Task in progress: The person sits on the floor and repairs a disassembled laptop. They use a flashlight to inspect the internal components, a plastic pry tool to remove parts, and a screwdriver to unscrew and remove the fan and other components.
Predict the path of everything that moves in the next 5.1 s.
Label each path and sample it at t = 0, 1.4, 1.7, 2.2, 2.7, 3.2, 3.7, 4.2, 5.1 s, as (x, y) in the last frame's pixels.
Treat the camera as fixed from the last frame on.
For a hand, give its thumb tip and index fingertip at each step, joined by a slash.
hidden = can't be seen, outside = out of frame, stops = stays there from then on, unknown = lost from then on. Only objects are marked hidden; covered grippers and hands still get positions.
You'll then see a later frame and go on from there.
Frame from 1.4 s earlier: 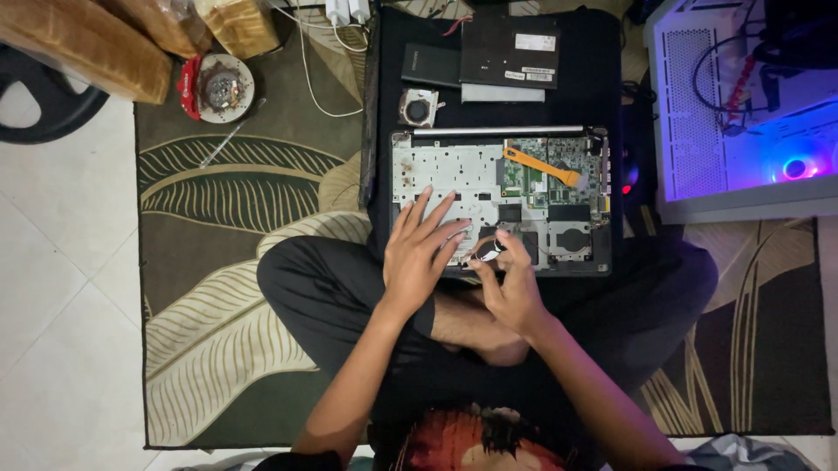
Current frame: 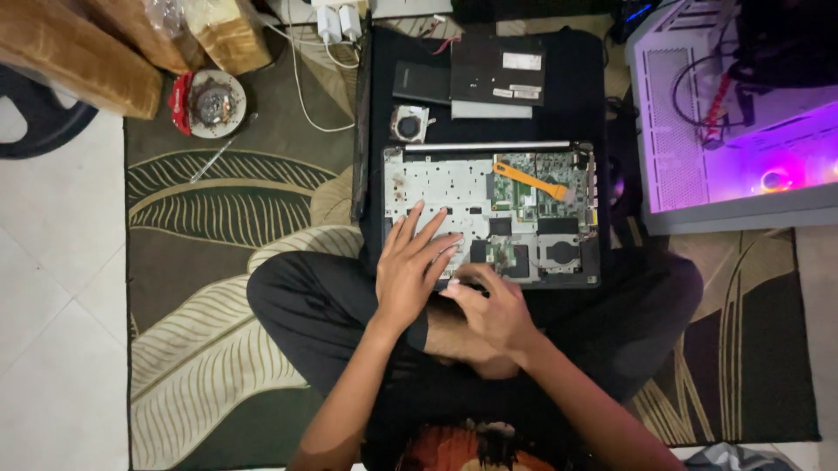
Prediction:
black and white screwdriver: (461, 281) (462, 284) (462, 284) (459, 287) (461, 285) (549, 230) (551, 233) (571, 229) (612, 196)
left hand: (457, 250)/(463, 236) (453, 254)/(464, 238) (453, 254)/(464, 239) (452, 255)/(463, 239) (453, 254)/(463, 238) (449, 249)/(460, 244) (448, 242)/(456, 236) (487, 239)/(488, 233) (462, 57)/(460, 41)
right hand: (453, 290)/(440, 286) (447, 294)/(452, 279) (462, 290)/(456, 278) (460, 289)/(444, 279) (459, 292)/(454, 281) (519, 244)/(594, 202) (525, 249)/(604, 213) (543, 242)/(632, 200) (583, 217)/(617, 187)

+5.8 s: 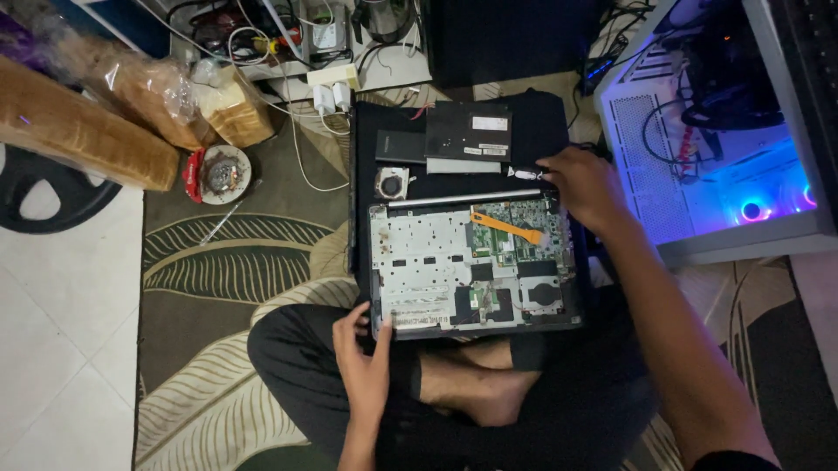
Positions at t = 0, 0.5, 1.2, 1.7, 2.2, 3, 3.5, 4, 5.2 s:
orange-handled brush: (508, 228) (508, 228) (508, 228) (508, 228) (508, 228) (508, 228) (508, 236) (544, 213) hidden
long black plastic bracket: (377, 314) (372, 325) (389, 327) (412, 351) (406, 351) (393, 349) (448, 300) (446, 281) (447, 277)
left hand: (385, 323)/(368, 304) (377, 318)/(370, 320) (395, 334)/(394, 328) (400, 329)/(411, 322) (394, 329)/(407, 322) (381, 331)/(394, 323) (447, 298)/(446, 275) (449, 292)/(437, 301) (468, 297)/(456, 254)
right hand: (550, 177)/(538, 162) (566, 254)/(568, 248) (559, 254)/(554, 234) (570, 296)/(571, 285) (569, 298)/(568, 284) (566, 296)/(564, 288) (530, 247)/(544, 233) (549, 234)/(556, 236) (469, 270)/(461, 273)

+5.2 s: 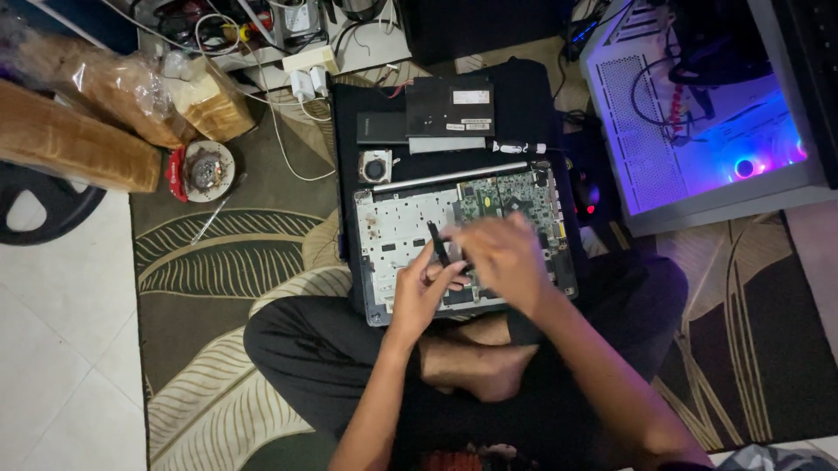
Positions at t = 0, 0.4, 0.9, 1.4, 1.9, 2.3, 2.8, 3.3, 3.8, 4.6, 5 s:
orange-handled brush: hidden hidden (523, 242) (524, 238) (524, 239) (510, 259) (549, 242) (531, 268) (632, 181) (653, 50) (634, 70)
long black plastic bracket: (440, 249) (438, 242) (473, 262) (470, 256) (464, 248) (466, 252) (485, 244) (493, 244) (499, 200) (535, 60) (537, 73)
left hand: (462, 267)/(447, 225) (462, 266)/(448, 226) (465, 273)/(459, 268) (471, 265)/(468, 244) (469, 261)/(469, 245) (462, 261)/(462, 245) (465, 264)/(469, 244) (465, 266)/(471, 245) (470, 268)/(468, 242) (464, 264)/(472, 255) (464, 265)/(472, 259)
right hand: (461, 240)/(453, 243) (456, 248)/(452, 253) (508, 232)/(499, 235) (506, 217)/(506, 220) (494, 228)/(491, 236) (484, 254)/(485, 258) (522, 239)/(549, 244) (508, 259)/(533, 266) (560, 197)/(601, 215) (583, 74)/(626, 76) (583, 92)/(610, 87)

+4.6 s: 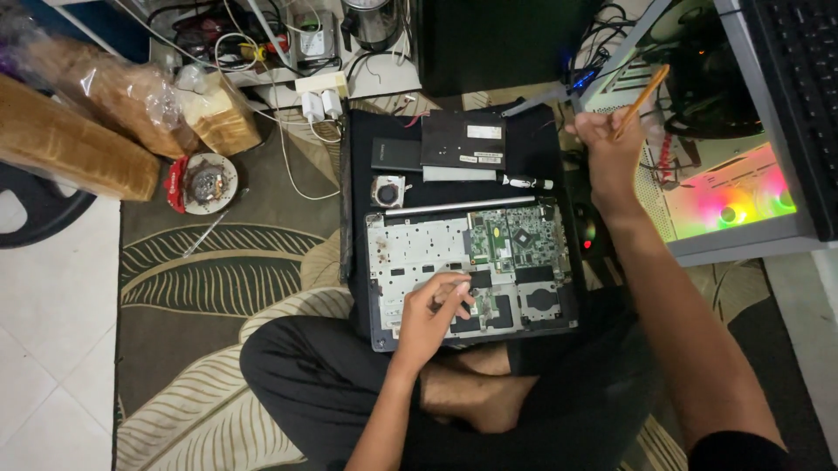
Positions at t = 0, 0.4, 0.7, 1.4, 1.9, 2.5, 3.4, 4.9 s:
orange-handled brush: (640, 102) (621, 117) (589, 125) (602, 212) (590, 289) (596, 303) (532, 334) (583, 319)
long black plastic bracket: (537, 102) (535, 113) (528, 125) (534, 137) stops
short black L-shaped plastic bracket: hidden hidden hidden (565, 318) (575, 322) (531, 327) (496, 333) (488, 319)
left hand: (463, 288)/(471, 279) (463, 288)/(470, 283) (463, 289)/(470, 283) (464, 288)/(471, 284) (470, 290)/(478, 290) (525, 348)/(528, 313) (492, 337)/(499, 326) (469, 316)/(478, 313)
right hand: (577, 118)/(616, 123) (574, 133)/(599, 130) (551, 144)/(576, 145) (567, 226)/(589, 237) (558, 302)/(589, 317) (535, 304)/(559, 310) (511, 322)/(508, 322) (569, 309)/(544, 319)

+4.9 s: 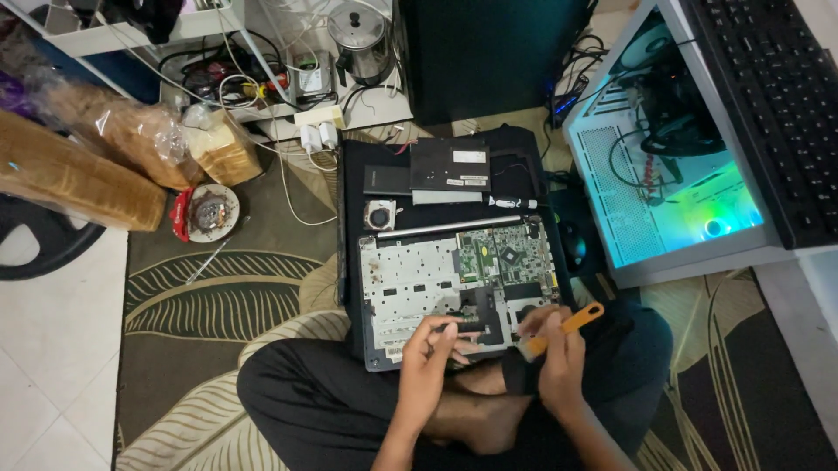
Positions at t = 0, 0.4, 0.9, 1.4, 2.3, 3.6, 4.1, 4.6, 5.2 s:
orange-handled brush: (566, 327) (545, 361) (567, 300) (527, 337) (524, 348) (573, 163) (550, 165) (449, 305) (443, 304)
short black L-shaped plastic bracket: (469, 327) (484, 320) (471, 310) (485, 336) (474, 316) (528, 162) (514, 168) (521, 163) (521, 163)
left hand: (455, 327)/(465, 325) (469, 332)/(470, 314) (459, 333)/(476, 336) (485, 351)/(486, 323) (461, 339)/(461, 309) (425, 304)/(432, 292) stops
right hand: (552, 317)/(529, 329) (510, 326)/(534, 355) (549, 306)/(540, 309) (507, 331)/(500, 329) (503, 335)/(493, 343) (552, 152)/(573, 162) (528, 167)/(549, 169) (458, 309)/(431, 292) (516, 210)/(517, 191)

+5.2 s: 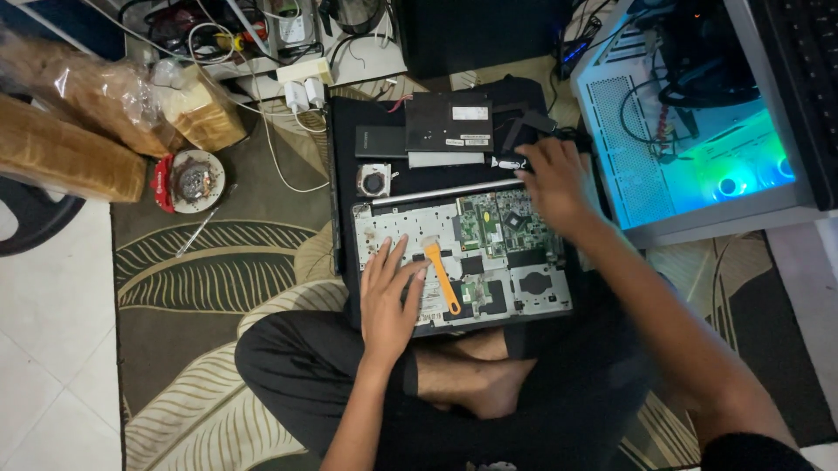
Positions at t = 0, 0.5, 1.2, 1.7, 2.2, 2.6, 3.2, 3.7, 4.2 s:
black and white screwdriver: (512, 164) (499, 168) (491, 173) (488, 174) (473, 185) (472, 185) (470, 185) (477, 178) (480, 178)
right hand: (518, 172)/(520, 151) (514, 177)/(512, 164) (481, 188)/(515, 149) (478, 186)/(506, 150) (465, 195)/(483, 162) (463, 197)/(478, 164) (459, 198)/(474, 166) (469, 194)/(492, 159) (467, 193)/(498, 157)

